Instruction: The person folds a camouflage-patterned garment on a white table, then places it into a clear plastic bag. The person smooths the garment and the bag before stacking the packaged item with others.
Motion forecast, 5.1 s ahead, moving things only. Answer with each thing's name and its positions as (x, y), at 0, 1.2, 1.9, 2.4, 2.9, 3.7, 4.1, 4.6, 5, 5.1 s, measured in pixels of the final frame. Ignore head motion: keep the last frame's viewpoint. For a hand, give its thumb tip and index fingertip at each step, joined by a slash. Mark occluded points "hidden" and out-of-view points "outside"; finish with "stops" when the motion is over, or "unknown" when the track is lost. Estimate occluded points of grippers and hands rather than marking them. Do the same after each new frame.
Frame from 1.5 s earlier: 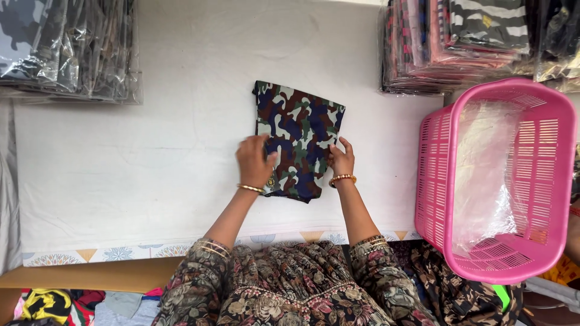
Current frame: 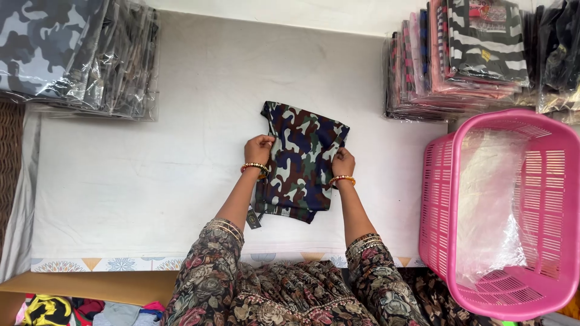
left hand: (269, 143)/(271, 138) (275, 143)/(277, 125) (284, 154)/(273, 149) (270, 193)/(264, 178) (253, 212)/(257, 200) (264, 231)/(268, 226) (285, 192)/(290, 188) (267, 201)/(259, 181) (274, 200)/(258, 184) (274, 200)/(261, 185)
right hand: (336, 155)/(333, 151) (336, 155)/(330, 146) (326, 167)/(327, 169) (319, 207)/(325, 202) (313, 223)/(319, 225) (268, 241)/(274, 217) (281, 212)/(287, 211) (317, 205)/(334, 193) (311, 201)/(322, 189) (311, 201)/(322, 187)

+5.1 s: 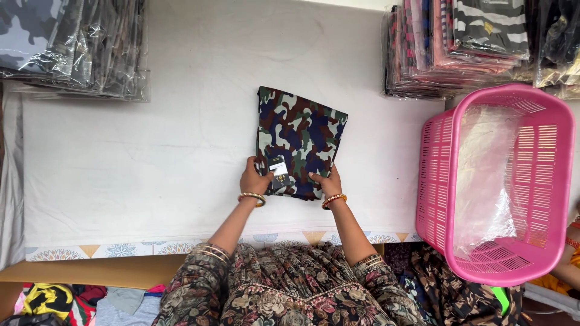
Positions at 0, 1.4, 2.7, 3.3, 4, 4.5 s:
camouflage garment: (299, 143) (278, 161) (279, 181) (230, 207) (297, 143) (312, 143)
clear plastic bag: hidden hidden (349, 104) (287, 128) (286, 124) (286, 124)
left hand: (273, 174)/(258, 159) (286, 182)/(275, 178) (283, 204)/(275, 200) (231, 212)/(231, 208) (310, 176)/(290, 159) (282, 179)/(284, 164)
right hand: (310, 173)/(320, 160) (445, 156)/(463, 136) (359, 151)/(356, 157) (336, 166)/(333, 166) (303, 161)/(313, 144) (320, 158)/(326, 138)

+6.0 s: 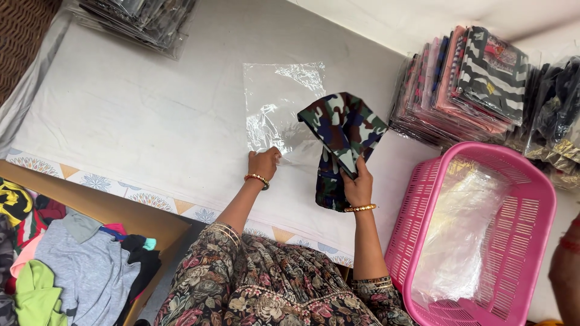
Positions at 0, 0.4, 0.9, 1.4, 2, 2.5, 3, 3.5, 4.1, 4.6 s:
camouflage garment: (342, 145) (360, 137) (322, 147) (314, 153) (334, 153) (336, 154) (339, 162) (333, 163) (327, 166) (326, 166)
clear plastic bag: (285, 110) (253, 87) (234, 114) (223, 114) (254, 131) (264, 115) (262, 114) stops
left hand: (273, 159)/(280, 158) (248, 122)/(251, 123) (248, 172)/(246, 174) (235, 177)/(236, 177) (269, 194)/(269, 168) (276, 176)/(275, 156) (274, 167)/(272, 167) (276, 166)/(272, 164) (269, 176)/(280, 171) (274, 163)/(275, 162)
right hand: (342, 170)/(353, 151) (357, 165)/(375, 147) (328, 172)/(340, 150) (322, 177)/(329, 153) (339, 177)/(350, 156) (339, 177)/(352, 156) (342, 186)/(355, 165) (337, 186)/(349, 165) (334, 189)/(345, 167) (335, 193)/(344, 169)

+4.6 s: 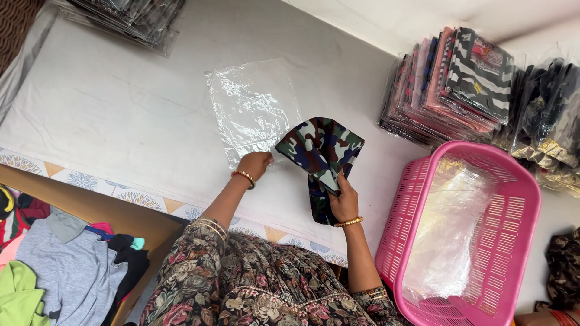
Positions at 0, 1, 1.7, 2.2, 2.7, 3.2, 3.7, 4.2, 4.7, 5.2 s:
camouflage garment: (322, 163) (274, 183) (275, 163) (285, 162) (283, 151) (285, 156) (289, 160) (284, 160) stops
clear plastic bag: (256, 113) (256, 104) (268, 120) (283, 141) (272, 135) (271, 134) (273, 138) (271, 134) stops
left hand: (269, 160)/(271, 159) (270, 149)/(275, 147) (289, 176)/(304, 170) (311, 206)/(324, 197) (301, 211)/(311, 183) (287, 196)/(289, 169) (282, 197)/(279, 169) (286, 206)/(291, 181) (292, 214)/(300, 190) (290, 211)/(296, 187)
right hand: (331, 190)/(339, 166) (302, 204)/(284, 182) (298, 195)/(289, 175) (301, 168)/(295, 160) (291, 188)/(292, 166) (279, 207)/(276, 191) (294, 203)/(297, 196) (305, 207)/(294, 198) (300, 167)/(305, 151) (288, 153)/(292, 133)

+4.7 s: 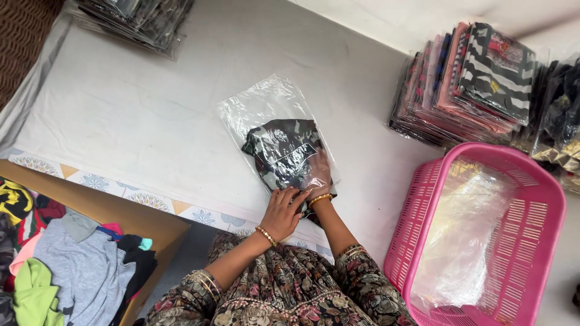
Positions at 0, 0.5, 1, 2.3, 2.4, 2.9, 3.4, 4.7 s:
camouflage garment: (290, 161) (292, 160) (292, 160) (300, 159) (297, 159) (293, 160) (294, 163) (287, 139)
left hand: (298, 215)/(306, 191) (297, 212)/(302, 188) (288, 208)/(290, 184) (271, 202)/(260, 179) (270, 201)/(258, 178) (274, 200)/(262, 181) (290, 223)/(289, 213) (281, 215)/(285, 215)
right hand: (307, 168)/(313, 153) (296, 154)/(300, 135) (292, 145)/(304, 122) (268, 150)/(265, 136) (267, 152)/(267, 134) (293, 220)/(291, 198) (314, 201)/(297, 192) (264, 158)/(258, 136)

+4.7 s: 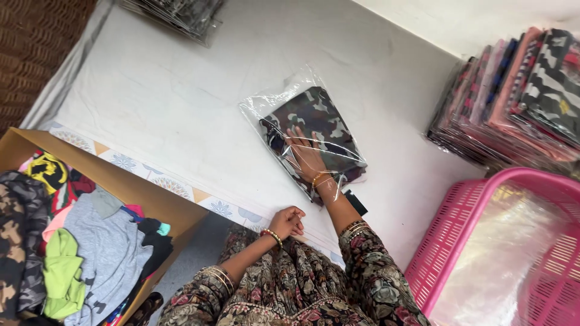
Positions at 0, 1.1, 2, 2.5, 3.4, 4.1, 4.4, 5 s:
camouflage garment: (314, 140) (307, 128) (301, 135) (302, 137) (302, 129) stops
clear plastic bag: (304, 136) (299, 122) (299, 135) (302, 138) stops
left hand: (299, 216)/(303, 217) (300, 214)/(303, 214) (297, 203)/(300, 203) (303, 212)/(300, 204) (294, 207)/(296, 216) (314, 239)/(314, 235) (322, 247)/(323, 243) (307, 221)/(313, 215)
right hand: (288, 157)/(284, 134) (269, 132)/(256, 117) (296, 190)/(287, 169) (321, 197)/(308, 182) (307, 182)/(292, 163) (325, 194)/(343, 173) (321, 196)/(336, 172) (315, 198)/(329, 179)

